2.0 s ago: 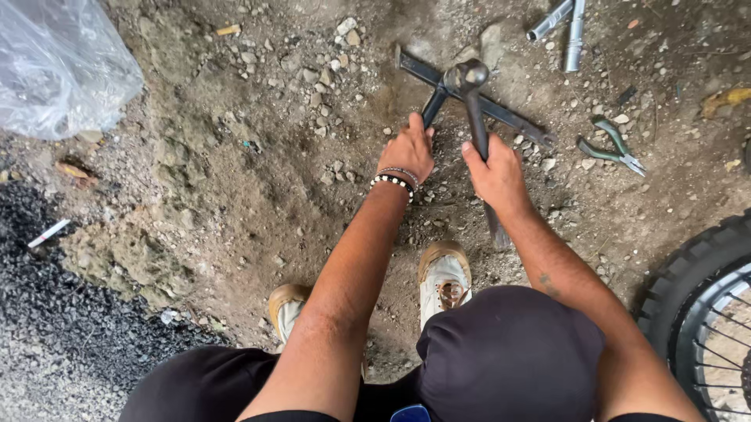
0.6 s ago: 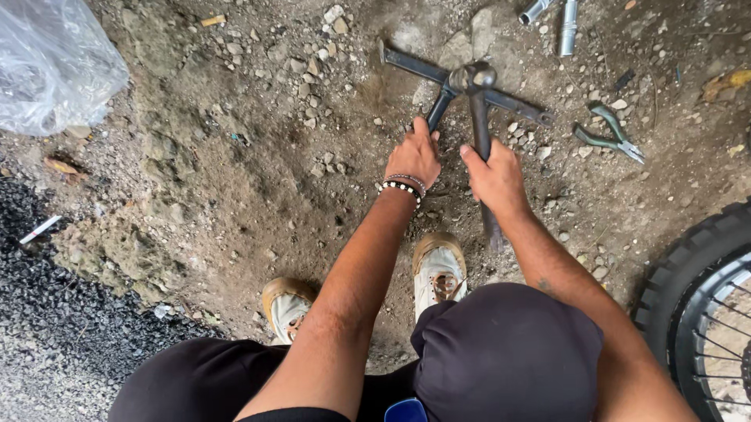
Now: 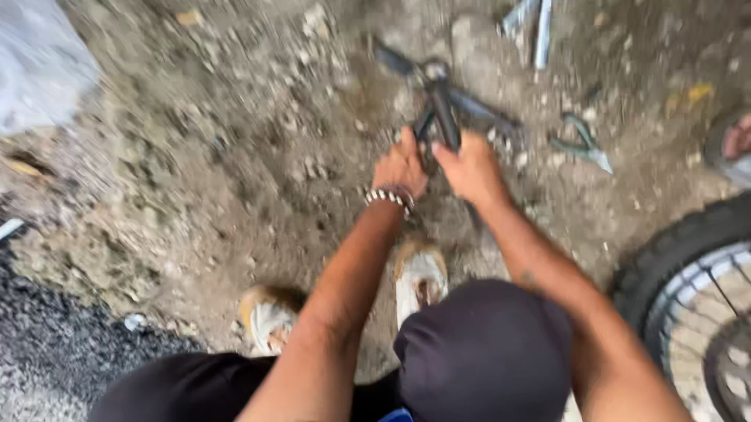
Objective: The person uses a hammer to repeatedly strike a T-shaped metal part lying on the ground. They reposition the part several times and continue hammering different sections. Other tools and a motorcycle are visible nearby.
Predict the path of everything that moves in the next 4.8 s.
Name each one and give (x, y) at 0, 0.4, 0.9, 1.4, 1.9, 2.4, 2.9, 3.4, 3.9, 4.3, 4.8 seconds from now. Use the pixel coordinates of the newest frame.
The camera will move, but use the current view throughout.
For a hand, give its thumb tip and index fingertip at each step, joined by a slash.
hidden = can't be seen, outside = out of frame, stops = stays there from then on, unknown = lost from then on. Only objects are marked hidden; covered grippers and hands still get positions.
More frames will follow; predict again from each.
ball-peen hammer: (448, 124) (468, 131) (475, 128) (472, 122) (463, 138) (533, 138) (496, 127) (494, 125) (499, 116) (494, 164) (489, 174)
black metal kickstand tube with forked end: (421, 127) (420, 130) (421, 128) (420, 121) (422, 129) (422, 131) (425, 125) (425, 128) (423, 128) (411, 148) (415, 139)
right hand: (439, 144)/(452, 147) (452, 158)/(462, 162) (459, 155)/(465, 160) (454, 141)/(461, 156) (462, 157)/(456, 167) (486, 149)/(490, 154) (471, 156)/(481, 158) (474, 158)/(479, 159) (474, 137)/(480, 141) (470, 184)/(477, 185) (466, 194)/(473, 192)

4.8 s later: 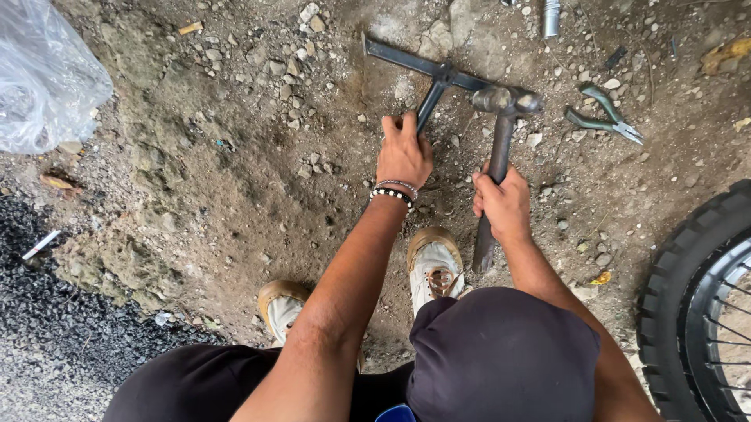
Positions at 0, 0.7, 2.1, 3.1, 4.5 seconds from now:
ball-peen hammer: (500, 152) (478, 121) (589, 91) (509, 136) (509, 124)
left hand: (420, 136)/(410, 114) (418, 138)/(414, 132) stops
right hand: (477, 176)/(484, 173) (461, 143)/(469, 146) (528, 118)/(545, 110) (480, 184)/(487, 178) (493, 176)/(496, 172)

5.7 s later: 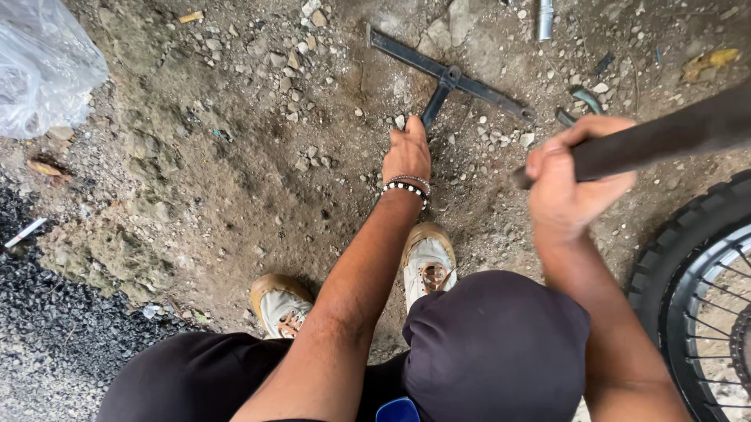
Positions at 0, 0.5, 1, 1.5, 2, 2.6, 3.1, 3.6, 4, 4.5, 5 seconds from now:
ball-peen hammer: (657, 141) (570, 90) (484, 119) (492, 112) (533, 156) (541, 186) (695, 131) stops
black metal kickstand tube with forked end: (426, 122) (425, 114) (424, 115) (425, 116) (429, 120) (548, 20) outside outside outside outside outside
left hand: (417, 138)/(411, 134) (415, 127)/(411, 123) (415, 127)/(407, 116) (418, 133)/(413, 119) (430, 148)/(430, 132) (529, 71)/(533, 51) outside outside outside outside outside
right hand: (540, 162)/(554, 142) (522, 154)/(529, 145) (473, 160)/(477, 153) (480, 150)/(490, 147) (503, 192)/(505, 191) (522, 208)/(550, 198) (644, 8)/(634, 1) outside outside outside outside

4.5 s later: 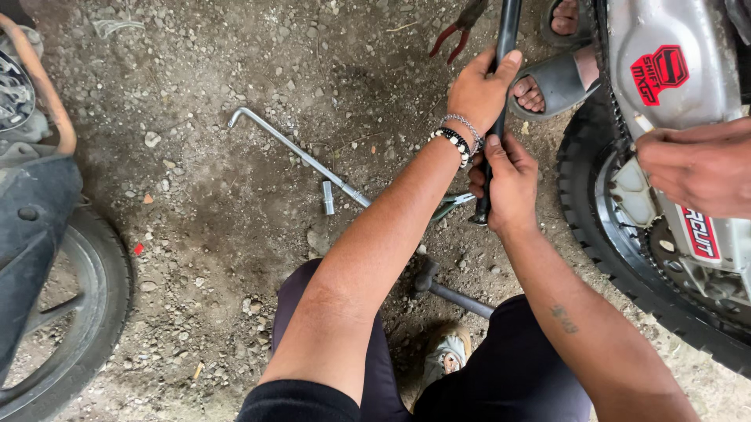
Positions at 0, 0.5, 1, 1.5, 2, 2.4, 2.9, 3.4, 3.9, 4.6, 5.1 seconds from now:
ball-peen hammer: (452, 295) (452, 295) (452, 295) (442, 285) (435, 278) (421, 301) (370, 311) (390, 320) (375, 295) (369, 302) (368, 301)
black metal kickstand tube with forked end: (498, 111) (494, 109) (491, 105) (296, 198) (328, 302) (350, 304) (354, 283) (352, 277) (355, 284) stops
left hand: (518, 55)/(508, 58) (512, 51)/(503, 61) (507, 70)/(504, 80) (306, 206)/(298, 197) (337, 307)/(323, 301) (351, 299)/(343, 293) (356, 286)/(350, 286) (353, 283)/(353, 283) (358, 290)/(358, 294) (357, 283)/(351, 282) (358, 288)/(356, 291)
right hand: (492, 137)/(484, 137) (488, 135)/(479, 135) (476, 160)/(471, 149) (461, 263)/(466, 257) (456, 293)/(454, 286) (433, 314)/(431, 299) (390, 302)/(387, 294) (403, 302)/(398, 295) (395, 290)/(402, 286) (386, 292)/(400, 282) (387, 289)/(398, 286)

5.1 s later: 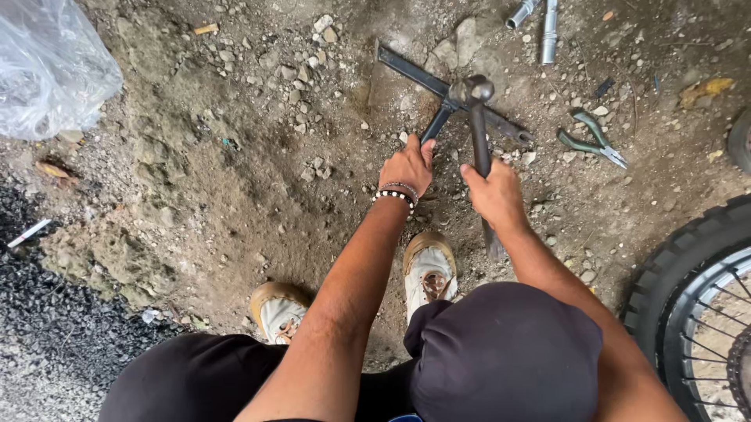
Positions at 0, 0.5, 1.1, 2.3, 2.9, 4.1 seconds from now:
ball-peen hammer: (480, 143) (483, 151) (502, 141) (484, 146) (482, 136) (488, 145)
black metal kickstand tube with forked end: (428, 136) (429, 132) (413, 139) (423, 143) stops
left hand: (431, 141)/(415, 146) (429, 141)/(412, 140) (427, 144)/(407, 133) (425, 154)/(411, 151) (421, 152)/(404, 141) (426, 155)/(407, 143)
right hand: (466, 165)/(473, 174) (488, 158)/(502, 161) (479, 174)/(484, 173) (465, 168)/(472, 169) (471, 158)/(490, 170) (485, 135)/(490, 136)

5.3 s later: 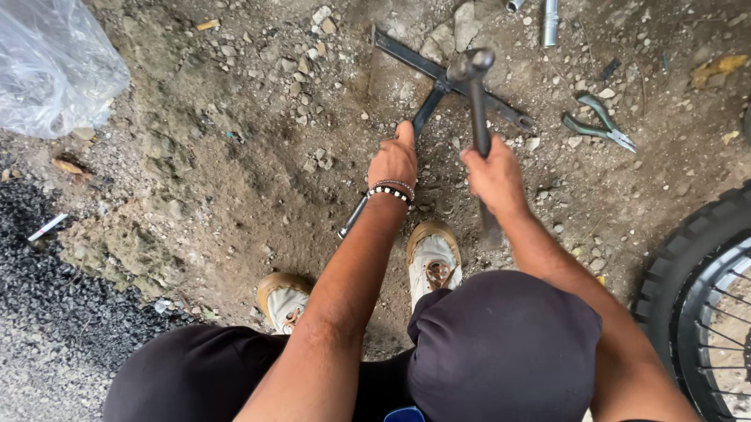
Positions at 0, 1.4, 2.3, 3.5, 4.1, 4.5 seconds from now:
ball-peen hammer: (480, 123) (587, 114) (479, 117) (493, 113) (517, 111) (514, 148)
black metal kickstand tube with forked end: (412, 134) (423, 126) (426, 123) (428, 128) (416, 133) (424, 112)
left hand: (404, 145)/(401, 140) (414, 146)/(408, 138) (416, 140)/(411, 135) (418, 145)/(413, 142) (411, 152)/(400, 142) (431, 126)/(416, 110)
right hand: (464, 151)/(474, 149) (504, 132)/(512, 125) (467, 146)/(473, 142) (483, 148)/(486, 142) (493, 145)/(498, 139) (490, 172)/(495, 166)

